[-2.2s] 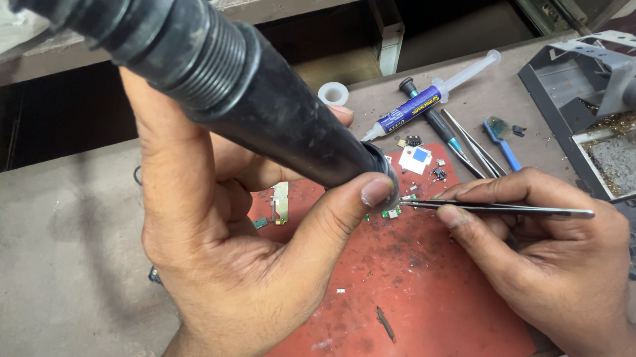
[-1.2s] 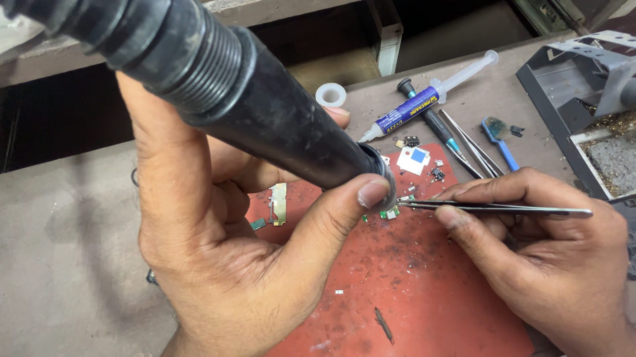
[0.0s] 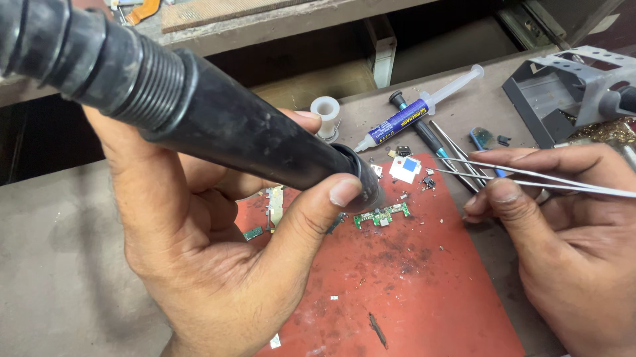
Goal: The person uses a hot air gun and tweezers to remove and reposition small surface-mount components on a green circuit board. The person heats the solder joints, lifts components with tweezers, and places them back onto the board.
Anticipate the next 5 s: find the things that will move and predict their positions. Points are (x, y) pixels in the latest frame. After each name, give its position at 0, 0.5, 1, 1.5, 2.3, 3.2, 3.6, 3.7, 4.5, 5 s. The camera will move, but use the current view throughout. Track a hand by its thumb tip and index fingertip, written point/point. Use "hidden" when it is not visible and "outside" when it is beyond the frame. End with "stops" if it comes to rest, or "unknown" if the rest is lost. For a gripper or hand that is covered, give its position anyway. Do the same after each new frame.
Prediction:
metal tweezers: (537, 179) (537, 145) (520, 125) (514, 127) (449, 121) (446, 118) (438, 125) (436, 125) (441, 107) (451, 128)
small silver USB connector: (376, 171) (376, 171) (376, 171) (376, 171) (376, 171) (376, 171) (381, 174) (381, 174) (392, 173) (392, 173)
left hand: (335, 166)/(103, 59) (330, 161)/(92, 58) (335, 160)/(100, 58) (333, 158)/(92, 58) (334, 160)/(100, 59) (334, 163)/(112, 60) (335, 165)/(112, 60) (334, 164)/(114, 59) (341, 163)/(112, 54) (338, 169)/(121, 57)
right hand: (503, 180)/(520, 166) (497, 157)/(513, 140) (481, 143)/(493, 122) (473, 145)/(482, 122) (432, 152)/(413, 130) (433, 148)/(410, 135) (427, 158)/(405, 140) (427, 152)/(402, 136) (431, 140)/(416, 124) (439, 154)/(419, 138)

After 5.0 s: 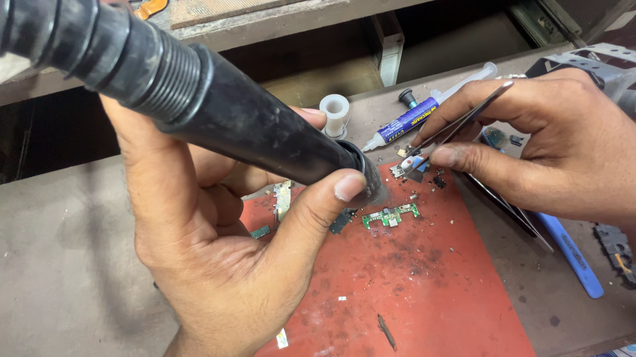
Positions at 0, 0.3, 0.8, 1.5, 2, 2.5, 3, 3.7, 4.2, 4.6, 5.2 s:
black hot air gun: (237, 115) (238, 115) (238, 117) (237, 117) (239, 118) (239, 116) (244, 118) stops
metal tweezers: (457, 126) (475, 106) (455, 129) (455, 131) (455, 124) (470, 108) (491, 95) (541, 67) (492, 74) (473, 104) (457, 114)
left hand: (343, 165)/(130, 54) (345, 165)/(132, 53) (344, 165)/(131, 52) (343, 168)/(129, 52) (348, 168)/(131, 53) (348, 169)/(135, 51) (348, 166)/(142, 56) (348, 170)/(149, 55) (344, 167)/(142, 56) (349, 167)/(148, 55) (349, 171)/(147, 53)
right hand: (445, 152)/(424, 135) (456, 133)/(443, 110) (436, 158)/(428, 141) (430, 161)/(423, 144) (442, 149)/(423, 129) (451, 137)/(439, 122) (458, 123)/(453, 116) (501, 86)/(498, 72) (471, 98)/(465, 83) (459, 119)/(458, 93) (448, 132)/(443, 114)

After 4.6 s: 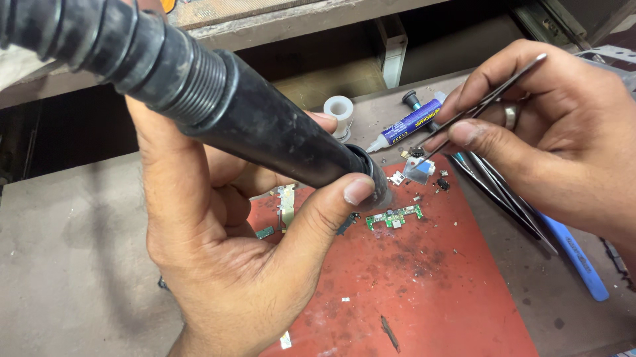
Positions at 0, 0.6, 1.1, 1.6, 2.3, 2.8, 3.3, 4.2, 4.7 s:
black hot air gun: (254, 120) (257, 121) (261, 126) (257, 124) (260, 126) (263, 126) (259, 127) (265, 127) (268, 156)
metal tweezers: (479, 109) (463, 119) (457, 123) (487, 123) (529, 165) (559, 144) (546, 162) (559, 172) (566, 173)
small silver USB connector: (396, 178) (396, 178) (396, 181) (407, 178) (442, 212) stops
left hand: (356, 171)/(160, 58) (356, 175)/(160, 57) (355, 177)/(157, 61) (358, 175)/(156, 56) (359, 175)/(159, 58) (360, 178)/(164, 61) (362, 174)/(155, 59) (362, 175)/(164, 64) (340, 183)/(289, 149)
right hand: (464, 124)/(464, 99) (453, 137)/(448, 118) (454, 142)/(446, 119) (479, 138)/(485, 117) (523, 184)/(526, 159) (556, 131)/(554, 109) (519, 180)/(542, 132) (527, 194)/(561, 134) (519, 193)/(562, 126)

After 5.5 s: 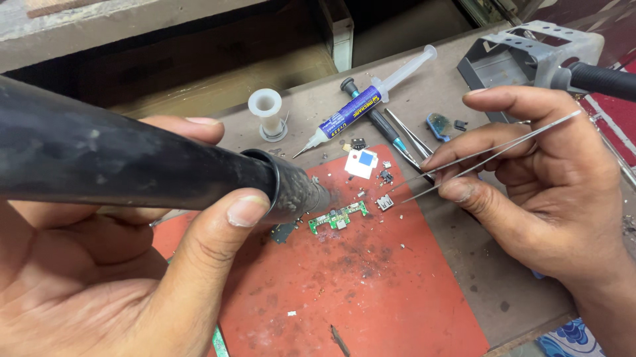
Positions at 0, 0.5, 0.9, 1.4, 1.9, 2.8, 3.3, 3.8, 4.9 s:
black hot air gun: (139, 164) (138, 157) (125, 155) (131, 156) (126, 156) (129, 151) (132, 153) (123, 150) (144, 153)
metal tweezers: (487, 156) (482, 155) (487, 156) (490, 158) (491, 156) (492, 158) (491, 162) (451, 188) (446, 195)
small silver USB connector: (384, 202) (384, 202) (389, 201) (391, 200) (391, 198) (396, 197) (386, 198) (354, 215) (353, 220)
left hand: (250, 179)/(142, 138) (251, 177)/(106, 122) (252, 180)/(67, 106) (249, 185)/(61, 93) (251, 182)/(12, 84) (258, 178)/outside (253, 187)/outside (267, 192)/outside (283, 197)/(13, 57)
right hand: (454, 183)/(484, 102) (454, 185)/(475, 102) (456, 178)/(472, 134) (456, 182)/(474, 145) (459, 182)/(475, 147) (457, 185)/(476, 144) (452, 187)/(473, 146) (422, 209)/(434, 171) (414, 217)/(427, 181)

